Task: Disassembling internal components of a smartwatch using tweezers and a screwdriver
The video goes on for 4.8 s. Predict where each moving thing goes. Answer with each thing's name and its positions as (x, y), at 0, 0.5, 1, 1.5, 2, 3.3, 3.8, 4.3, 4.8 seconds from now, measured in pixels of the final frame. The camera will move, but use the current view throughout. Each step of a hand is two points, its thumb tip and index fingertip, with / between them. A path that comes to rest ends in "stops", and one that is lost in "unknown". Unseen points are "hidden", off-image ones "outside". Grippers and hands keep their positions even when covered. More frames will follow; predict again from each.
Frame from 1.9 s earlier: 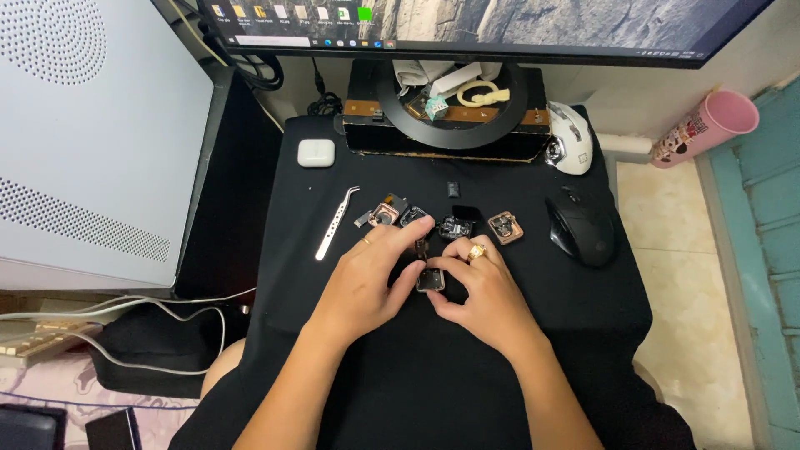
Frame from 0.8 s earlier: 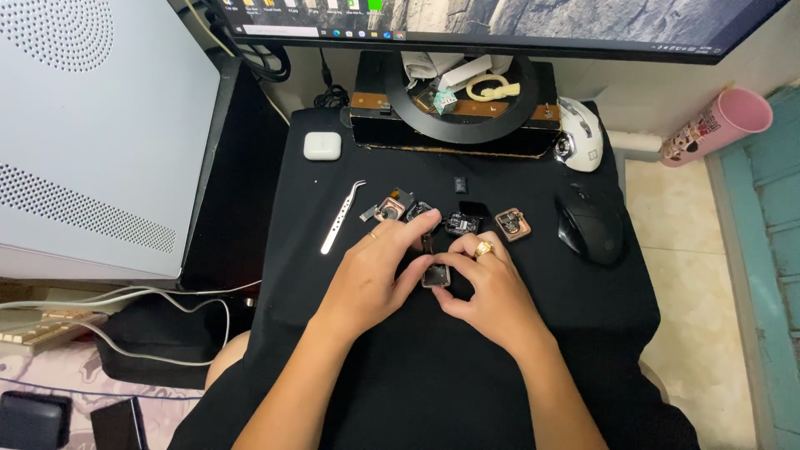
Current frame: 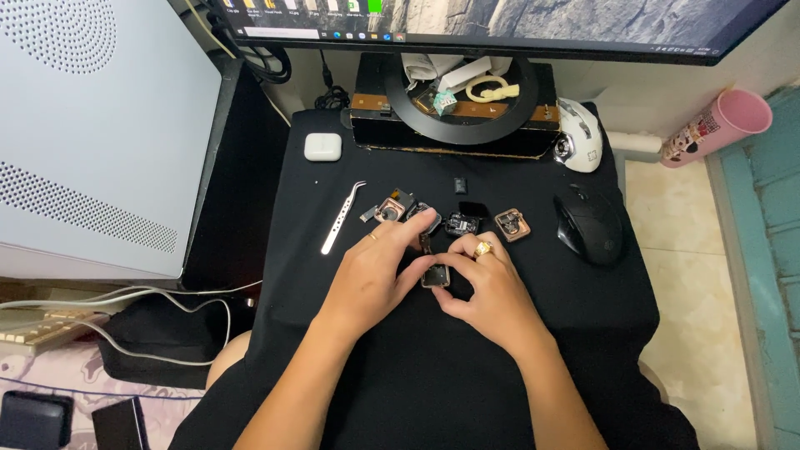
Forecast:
black precision screwdriver: (425, 243) (426, 246) (382, 217) (360, 210) (387, 226) (377, 214) (406, 229) (409, 233) (411, 245)
left hand: (426, 257)/(430, 210) (430, 260)/(433, 213) (397, 233)/(373, 181) (374, 220)/(368, 205) (400, 239)/(394, 221) (391, 232)/(383, 201) (409, 244)/(395, 190) (413, 245)/(397, 192) (419, 261)/(398, 195)
right hand: (438, 287)/(436, 264) (438, 287)/(436, 266) (441, 288)/(433, 261) (433, 288)/(432, 264) (436, 288)/(434, 265) (437, 286)/(431, 257) (432, 285)/(430, 268) (431, 288)/(430, 273) (435, 268)/(443, 269)

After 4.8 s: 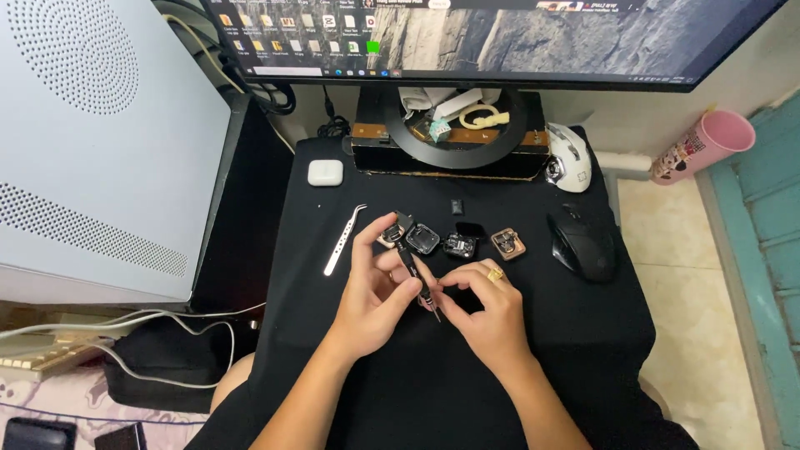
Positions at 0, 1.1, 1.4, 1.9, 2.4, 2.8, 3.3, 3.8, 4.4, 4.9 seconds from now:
black precision screwdriver: (410, 265) (418, 272) (421, 271) (419, 269) (417, 293) hidden hidden hidden hidden hidden
left hand: (418, 280)/(398, 218) (422, 290)/(412, 227) (423, 290)/(417, 229) (421, 287)/(411, 227) (422, 306)/(413, 265) (438, 311)/(449, 286) (452, 325)/(481, 311) (458, 325)/(485, 323) (450, 320)/(477, 313) (450, 321)/(476, 314)
right hand: (435, 287)/(442, 287) (435, 300)/(434, 302) (433, 304)/(438, 310) (437, 300)/(440, 307) (447, 289)/(440, 288) (448, 298)/(444, 299) (448, 309)/(448, 309) (462, 320)/(457, 318) stops

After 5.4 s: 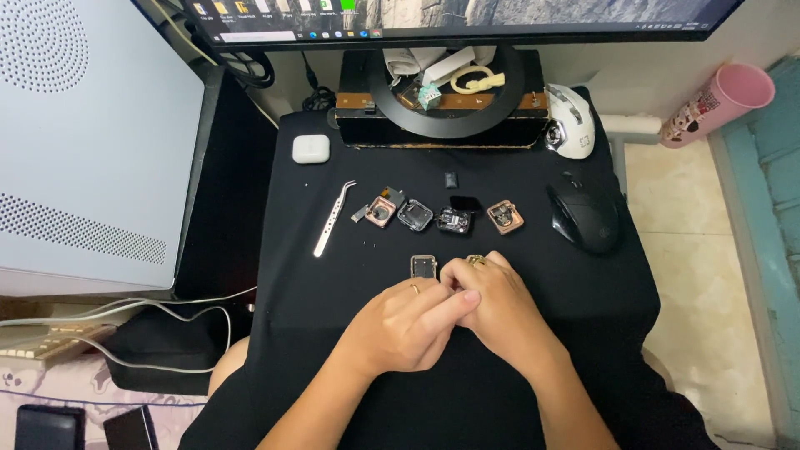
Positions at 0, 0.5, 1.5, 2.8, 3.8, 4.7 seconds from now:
left hand: (446, 304)/(472, 295) (444, 300)/(469, 291) (412, 244)/(393, 208) (417, 257)/(414, 216) (413, 253)/(410, 204) (415, 256)/(412, 207)
right hand: (452, 292)/(452, 298) (447, 295)/(454, 295) (428, 287)/(429, 260) stops

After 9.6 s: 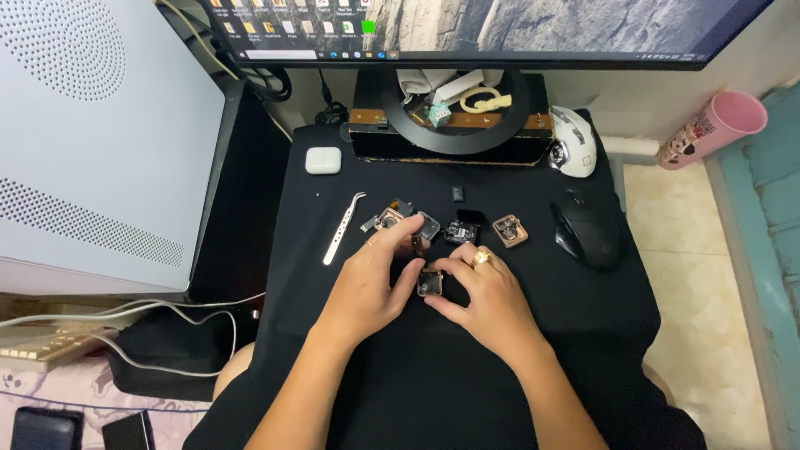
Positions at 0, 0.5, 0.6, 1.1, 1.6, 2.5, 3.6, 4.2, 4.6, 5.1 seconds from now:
right hand: (431, 298)/(435, 271) (432, 300)/(436, 271) (431, 300)/(436, 271) (431, 299)/(436, 272) (446, 303)/(450, 255) (491, 214)/(515, 169) (441, 276)/(494, 165) (430, 286)/(427, 253) (428, 296)/(425, 273) (428, 293)/(432, 286)

